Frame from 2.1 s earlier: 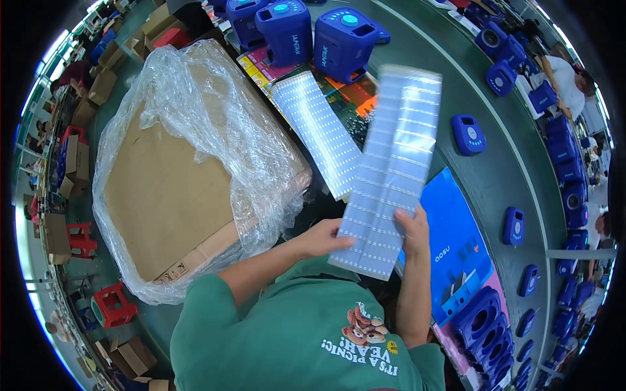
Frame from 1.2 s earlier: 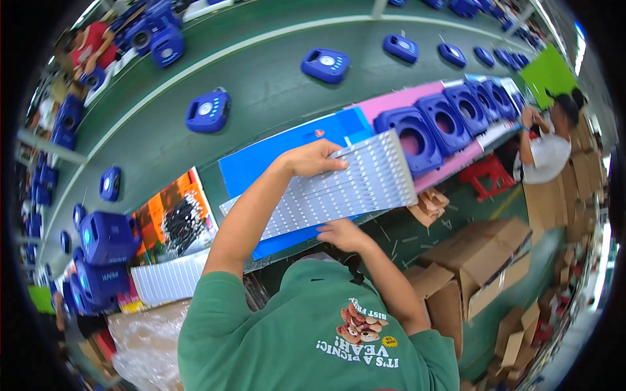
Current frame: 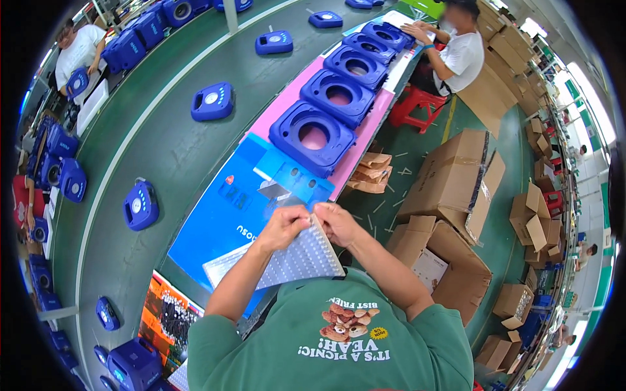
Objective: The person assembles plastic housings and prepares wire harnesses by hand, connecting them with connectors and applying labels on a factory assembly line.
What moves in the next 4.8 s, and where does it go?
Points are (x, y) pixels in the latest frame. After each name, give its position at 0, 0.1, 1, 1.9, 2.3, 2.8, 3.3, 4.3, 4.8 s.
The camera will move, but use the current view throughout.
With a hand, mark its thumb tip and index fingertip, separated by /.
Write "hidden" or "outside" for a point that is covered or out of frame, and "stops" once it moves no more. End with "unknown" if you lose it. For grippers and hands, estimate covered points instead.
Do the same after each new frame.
white LED strip panel: (277, 262) (274, 257) (275, 263) (270, 262) (267, 267) (267, 273) (265, 274) (233, 257) (239, 252)
blue plastic speaker housing frames: (313, 137) (313, 137) (313, 137) (313, 137) (313, 137) (313, 137) (313, 137) (312, 134) (320, 124)
left hand: (312, 219)/(310, 223) (312, 212)/(310, 216) (314, 227)/(314, 225) (316, 240)/(318, 229) (318, 242)/(319, 229) (317, 248)/(321, 235) (320, 249)/(318, 235) (290, 213)/(284, 202) (288, 216)/(281, 208)
right hand: (318, 204)/(318, 218) (320, 201)/(319, 215) (316, 213)/(317, 222) (317, 213)/(318, 221) (319, 227)/(323, 228) (319, 217)/(319, 228) (318, 223)/(319, 230) (315, 177)/(307, 161) (309, 158)/(306, 137)

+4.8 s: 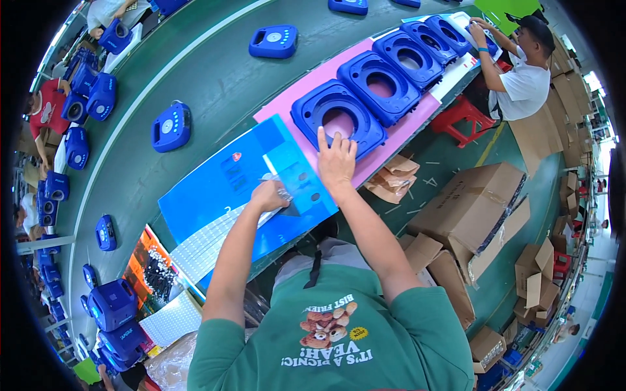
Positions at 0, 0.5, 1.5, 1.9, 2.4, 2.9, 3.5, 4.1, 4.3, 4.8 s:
white LED strip panel: (223, 235) (214, 239) (182, 302) stops
handful of black wires with white connectors: hidden hidden (162, 288) (173, 284) (168, 287) (173, 283) (172, 286) (168, 302) (174, 299) (174, 293)
large pile of black wires: (158, 274) (158, 274) (158, 274) (160, 260) (155, 266) (163, 259) (161, 258) (159, 256) (157, 265) (156, 263)
blue plastic speaker housing frames: (338, 121) (352, 102) (339, 105) stops
left hand: (286, 204)/(283, 193) (291, 200)/(283, 177) (222, 293)/(222, 290) (228, 305)/(227, 302) (164, 284)/(169, 281) (164, 289)/(168, 281) (161, 294)/(170, 288) (157, 307)/(157, 301) (162, 302)/(162, 296) (162, 297)/(163, 291)
right hand: (323, 150)/(324, 128) (339, 127)/(348, 107) (176, 286)/(166, 284) (174, 279)/(172, 275) (164, 281)/(164, 275) (170, 259)/(169, 263) (170, 255)/(168, 251) (170, 263)/(167, 263) (160, 264)/(156, 265) (169, 281)/(175, 277)

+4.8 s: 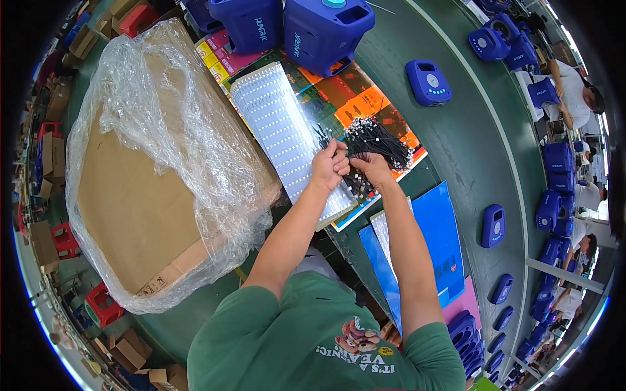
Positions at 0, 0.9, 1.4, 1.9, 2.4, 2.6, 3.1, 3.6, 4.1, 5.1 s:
white LED strip panel: (391, 254) (391, 254) (391, 254) (391, 254) (391, 254) (391, 254) (391, 254) (391, 254) (391, 254) (420, 270)
handful of black wires with white connectors: (340, 163) (321, 204) (336, 260) (340, 250) (344, 220) (377, 228) (389, 328) (394, 339) (412, 308) (420, 299)
large pile of black wires: (379, 143) (366, 145) stops
left hand: (334, 138)/(345, 146) (316, 171)/(325, 180) (343, 237)/(347, 247) (348, 235)/(352, 247) (346, 195)/(354, 209) (379, 194)/(388, 208) (401, 322)/(392, 334) (406, 334)/(396, 341) (424, 300)/(418, 306) (415, 310)/(415, 303)
right hand: (352, 155)/(352, 159) (370, 141)/(389, 129) (405, 165)/(410, 166) (364, 166)/(387, 154) (387, 189)/(385, 176) (417, 238)/(391, 217) (411, 322)/(407, 317) (404, 337)/(400, 335) (424, 333)/(421, 332) (416, 310)/(410, 307)

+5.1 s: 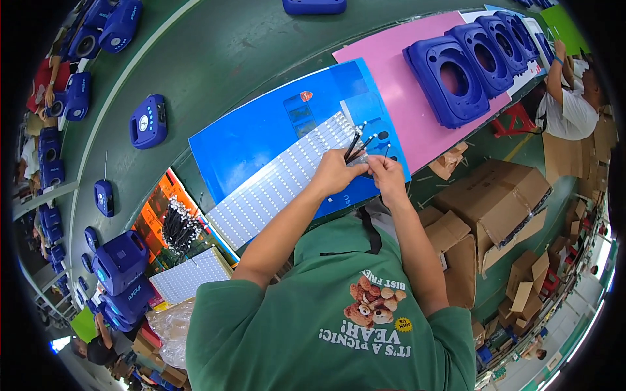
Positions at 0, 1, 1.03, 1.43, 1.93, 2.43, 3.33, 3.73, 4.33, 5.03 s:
left hand: (365, 164)/(359, 158) (367, 158)/(362, 155) (367, 158)/(363, 155) (364, 159)/(363, 159) (363, 159)/(363, 158) (361, 158)/(361, 158) (354, 148)/(359, 159) (350, 149)/(348, 151) (351, 157)/(352, 156) (351, 157)/(352, 158)

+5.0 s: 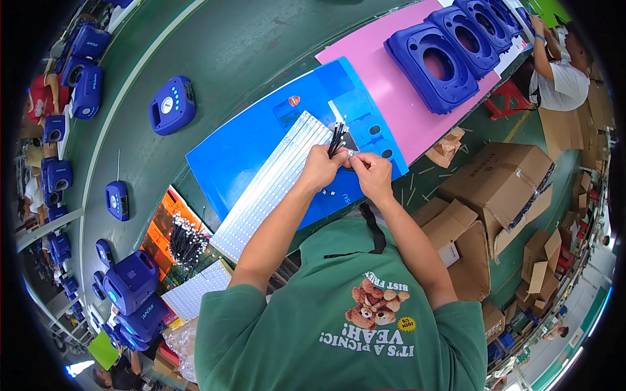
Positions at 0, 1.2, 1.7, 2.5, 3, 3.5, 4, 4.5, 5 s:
handful of black wires with white connectors: (331, 154) (323, 139) (330, 153) (283, 149) (318, 139) (322, 148) stops
left hand: (345, 156)/(346, 156) (335, 134)/(332, 134) (338, 142)/(347, 158) (288, 134)/(300, 143) (337, 142)/(330, 136) (342, 158)/(333, 152) (341, 154)/(337, 150) stops
right hand: (353, 157)/(350, 158) (362, 153)/(361, 157) (346, 139)/(340, 148) (367, 123)/(364, 128) (350, 127)/(349, 133) (364, 131)/(360, 136) (351, 151)/(349, 152) stops

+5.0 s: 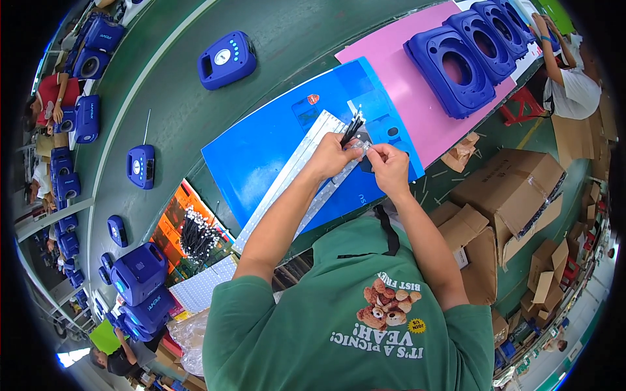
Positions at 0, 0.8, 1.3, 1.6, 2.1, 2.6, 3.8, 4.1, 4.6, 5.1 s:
handful of black wires with white connectors: (342, 145) (332, 145) (337, 146) (332, 147) (330, 155) (330, 147) (332, 151) (335, 154) (331, 152) (332, 150)
left hand: (361, 152)/(355, 150) (351, 147)/(349, 142) (354, 146)/(356, 150) (349, 141)/(354, 148) (349, 143)/(354, 152) (350, 148)/(349, 147) (352, 148)/(351, 151) (355, 155)/(349, 161) (353, 154)/(345, 158) (353, 156)/(346, 153)
right hand: (370, 150)/(370, 152) (379, 144)/(382, 142) (359, 130)/(359, 127) (365, 134)/(360, 132) (386, 131)/(378, 128) (369, 153)/(363, 148) (365, 146)/(362, 143) (359, 153)/(358, 148) (361, 158)/(361, 152) (365, 155)/(361, 156)

